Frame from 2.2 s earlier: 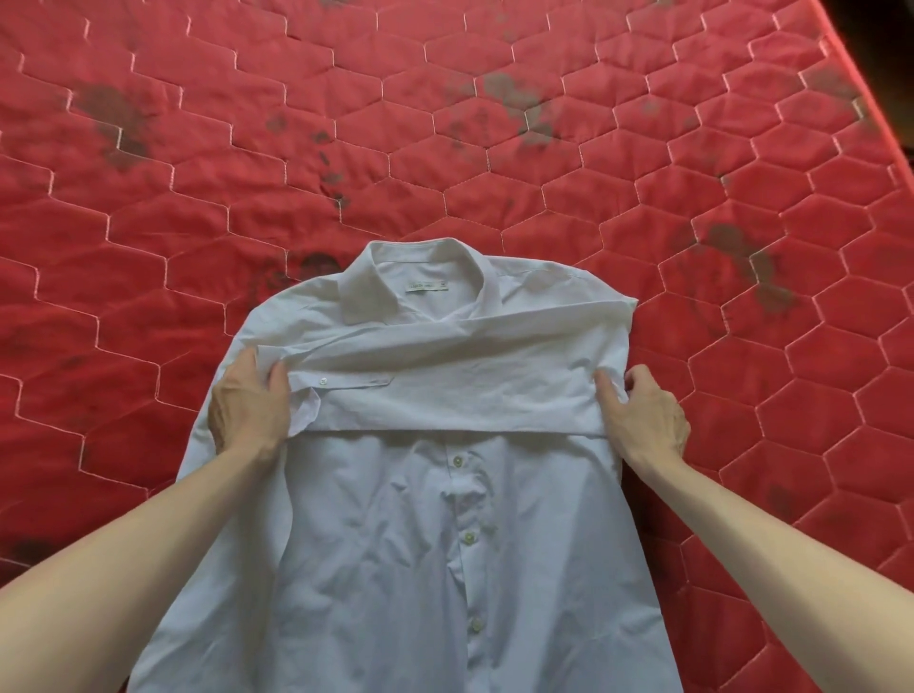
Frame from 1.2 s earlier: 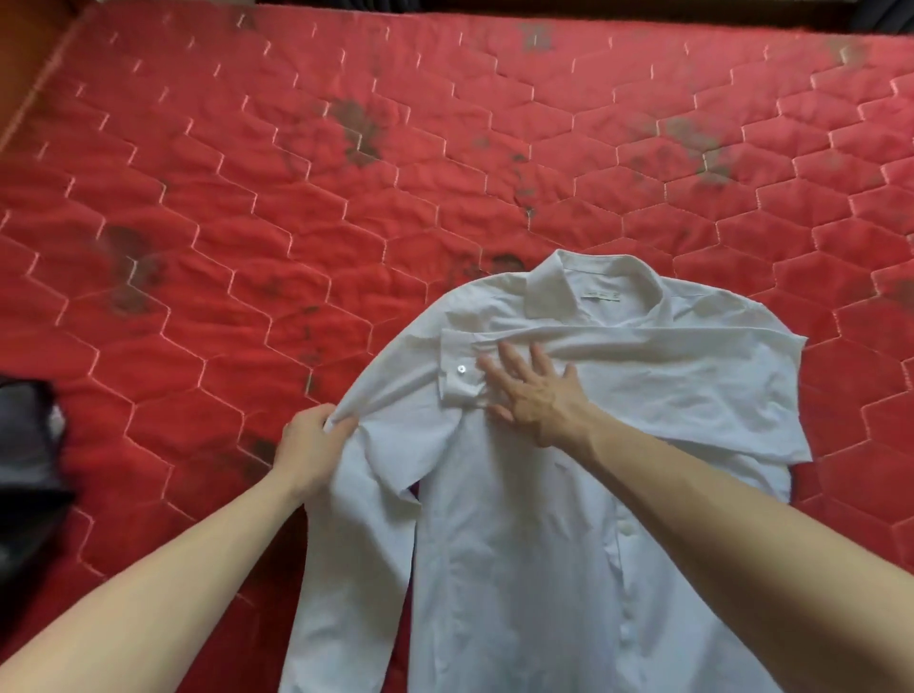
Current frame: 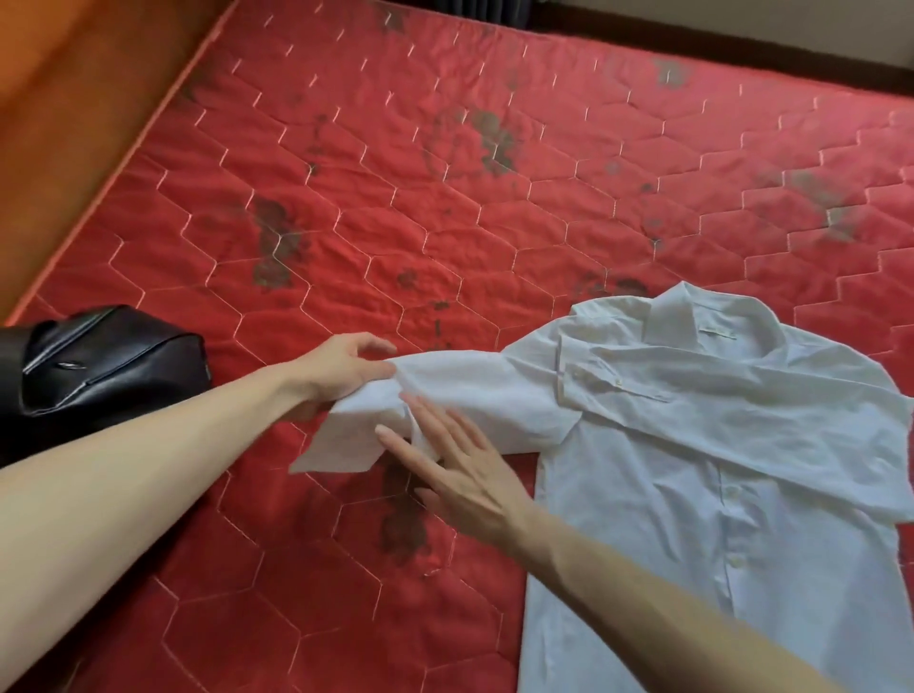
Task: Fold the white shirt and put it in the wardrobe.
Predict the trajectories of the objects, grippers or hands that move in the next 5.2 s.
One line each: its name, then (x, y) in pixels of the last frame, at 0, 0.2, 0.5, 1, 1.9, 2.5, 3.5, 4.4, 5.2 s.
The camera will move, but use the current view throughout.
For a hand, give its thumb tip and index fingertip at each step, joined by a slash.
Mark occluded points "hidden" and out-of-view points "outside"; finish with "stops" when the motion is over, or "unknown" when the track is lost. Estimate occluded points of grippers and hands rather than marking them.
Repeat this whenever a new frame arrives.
white button-up shirt: (707, 493) (718, 499) (739, 499) (771, 504) (756, 505) (734, 498) (718, 491) (725, 500) (724, 489)
left hand: (395, 366)/(400, 355) (402, 373)/(437, 368) (452, 386)/(490, 384) (634, 371)/(577, 376) (566, 364)/(539, 353) (600, 337)/(584, 341) (549, 344)/(547, 369) (574, 461)/(546, 415) (552, 335)/(543, 349)
right hand: (432, 487)/(387, 418) (427, 422)/(423, 357) (532, 374)/(515, 358) (577, 412)/(633, 359) (833, 467)/(854, 488) outside (899, 427)/(903, 438) (792, 469)/(819, 431) (806, 430)/(808, 405)

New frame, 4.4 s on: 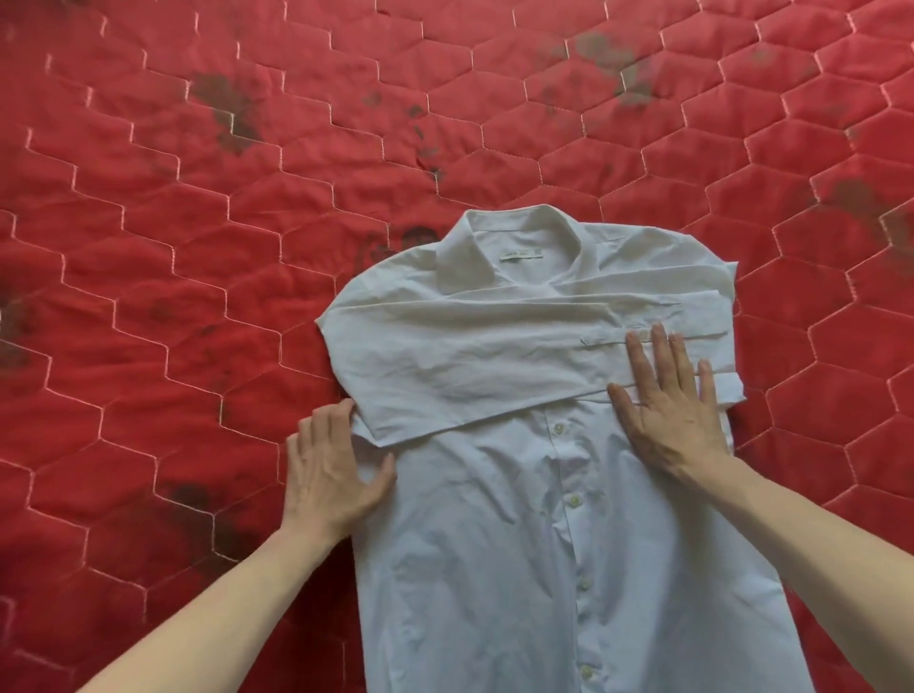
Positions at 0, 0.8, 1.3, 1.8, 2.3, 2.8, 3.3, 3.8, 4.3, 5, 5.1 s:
white button-up shirt: (550, 443) (545, 432) (533, 425) (529, 482) (549, 542) (547, 547) (548, 545) (542, 529) (543, 532) (542, 467) (540, 453)
left hand: (385, 456)/(350, 414) (334, 324)/(333, 341) (345, 309)/(335, 296) (394, 512)/(356, 465) (326, 661)/(338, 687) outside outside outside outside (344, 551)/(349, 562) (341, 512)/(338, 555)
right hand: (616, 384)/(639, 332) (613, 341)/(622, 308) (579, 329)/(592, 279) (653, 503)/(676, 456) (784, 609)/(783, 637) outside outside outside outside (801, 510)/(796, 542) (783, 477)/(776, 502)

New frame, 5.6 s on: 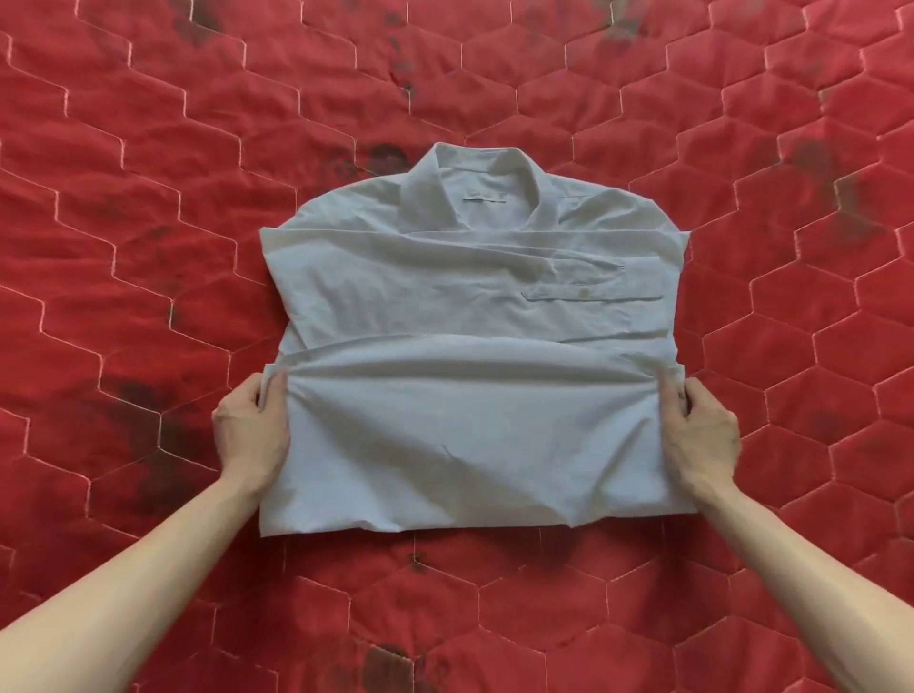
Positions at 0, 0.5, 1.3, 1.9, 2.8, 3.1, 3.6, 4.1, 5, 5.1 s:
white button-up shirt: (474, 350) (472, 351) (474, 355) (476, 358) (485, 496) (486, 474) (478, 424) (472, 380) (471, 383) (466, 385)
left hand: (279, 370)/(268, 415) (385, 478)/(399, 430) (331, 453)/(301, 396) (334, 531)/(367, 468) (276, 644)/(329, 590) (245, 557)/(235, 568) (249, 385)/(253, 399) (266, 302)/(271, 325) (368, 374)/(350, 320) (370, 374)/(351, 321)
right hand: (672, 374)/(682, 421) (565, 419)/(565, 370) (595, 416)/(611, 362) (599, 506)/(625, 427) (723, 639)/(681, 619) (745, 568)/(738, 580) (715, 372)/(703, 393) (676, 309)/(674, 324) (603, 368)/(623, 328) (629, 374)/(665, 337)

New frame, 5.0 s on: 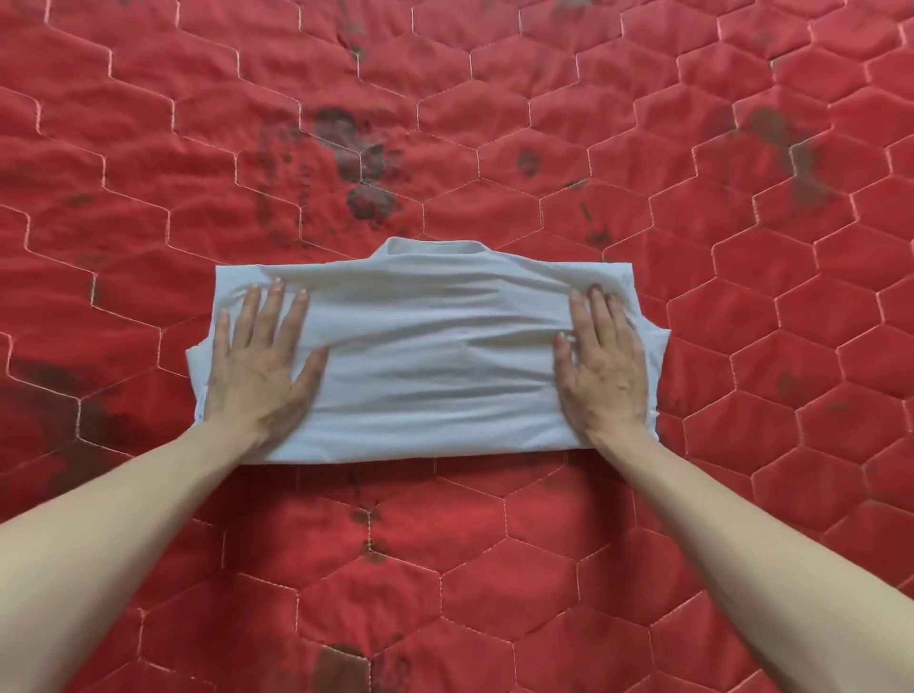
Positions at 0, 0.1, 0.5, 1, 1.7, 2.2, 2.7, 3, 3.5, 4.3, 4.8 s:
white button-up shirt: (428, 357) (423, 359) (427, 359) (412, 364) (301, 367) (300, 369) (299, 368) (308, 372) (298, 368) (294, 381) (311, 480)
left hand: (316, 349)/(297, 294) (318, 350)/(298, 294) (327, 372)/(308, 313) (272, 398)/(256, 343) (269, 331)/(283, 334) (220, 340)/(205, 381) (273, 381)/(275, 338) (281, 383)/(255, 319) (243, 407)/(228, 347) (208, 470)/(266, 408) (201, 500)/(226, 494)
right hand: (566, 337)/(585, 295) (593, 342)/(628, 303) (602, 348)/(686, 345) (591, 345)/(598, 354) (218, 398)/(259, 349) (329, 339)/(351, 283) (318, 350)/(334, 297) (341, 334)/(354, 272) (340, 432)/(334, 375) (413, 446)/(379, 431) (421, 475)/(421, 473)

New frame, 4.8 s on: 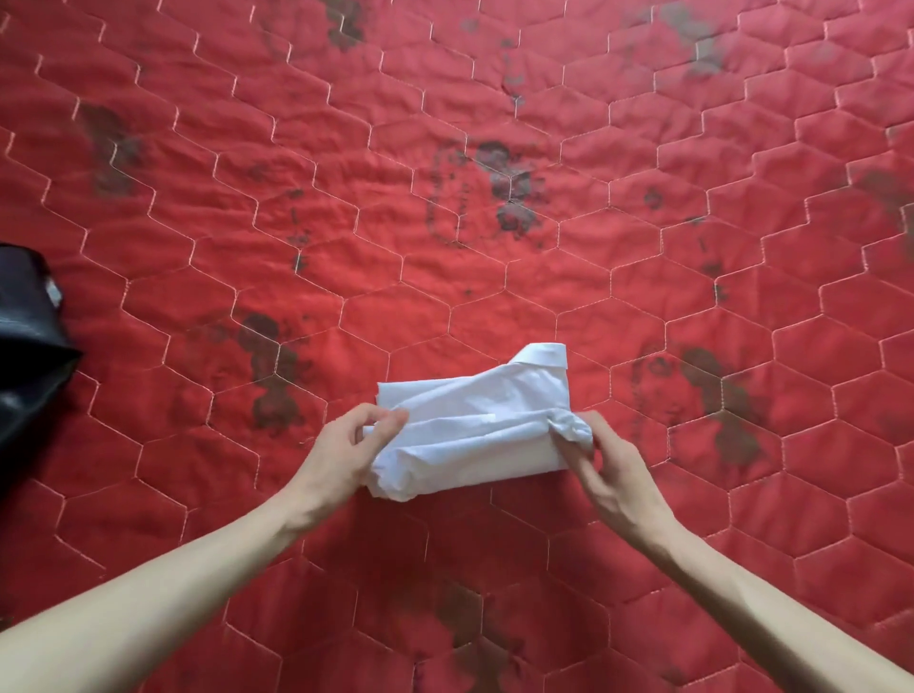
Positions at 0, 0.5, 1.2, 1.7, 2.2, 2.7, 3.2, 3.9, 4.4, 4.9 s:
white button-up shirt: (474, 426) (479, 393) (475, 393) (479, 392) (484, 393) (560, 364) hidden hidden hidden hidden
left hand: (407, 421)/(405, 427) (409, 368)/(400, 386) (470, 405)/(474, 365) (417, 383)/(381, 399) (425, 357)/(416, 370) (423, 299)/(440, 322) unknown
right hand: (560, 437)/(557, 437) (556, 357)/(552, 362) (503, 394)/(495, 352) (545, 370)/(571, 328) (559, 354)/(550, 365) (712, 279)/(687, 328) unknown

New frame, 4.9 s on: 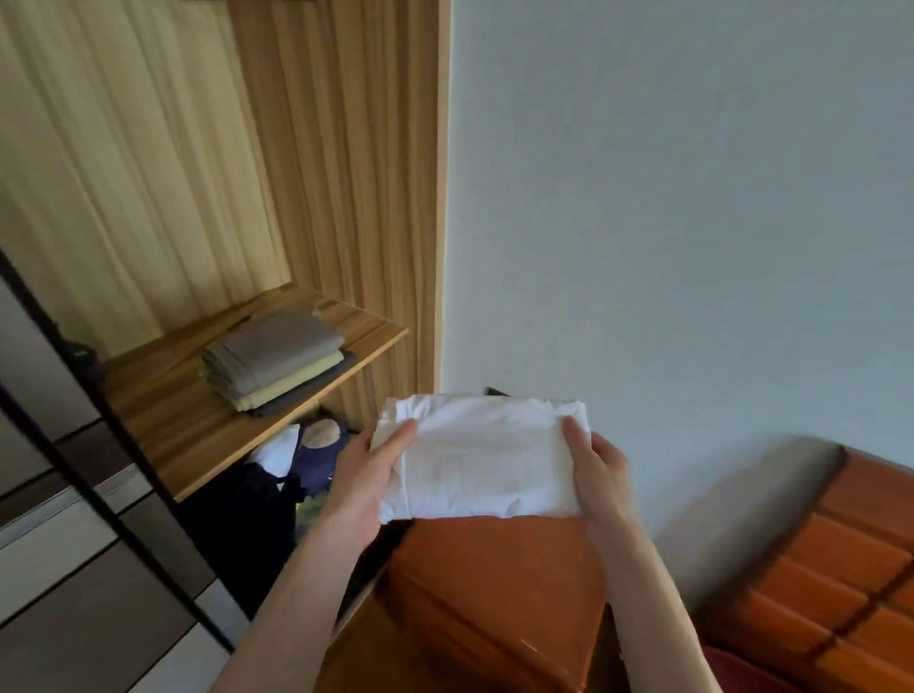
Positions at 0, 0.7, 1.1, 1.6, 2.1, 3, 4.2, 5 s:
white button-up shirt: (481, 457) (385, 363) (314, 338) (279, 315) (273, 327) (273, 329) (241, 331) (241, 331)
sliding wardrobe door: (71, 586) (71, 586) (71, 586) (71, 586) (71, 586) (71, 586) (71, 586) outside
left hand: (417, 421)/(413, 423) (320, 361)/(313, 365) (252, 340)/(247, 341) (221, 316)/(214, 319) (216, 334)/(208, 343) (259, 339)/(237, 329) (88, 459)/(55, 415) outside
right hand: (565, 422)/(561, 463) (432, 324)/(425, 339) (364, 306)/(362, 323) (320, 281)/(320, 292) (305, 292)/(310, 309) (288, 314)/(290, 307) (110, 420)/(132, 371) outside

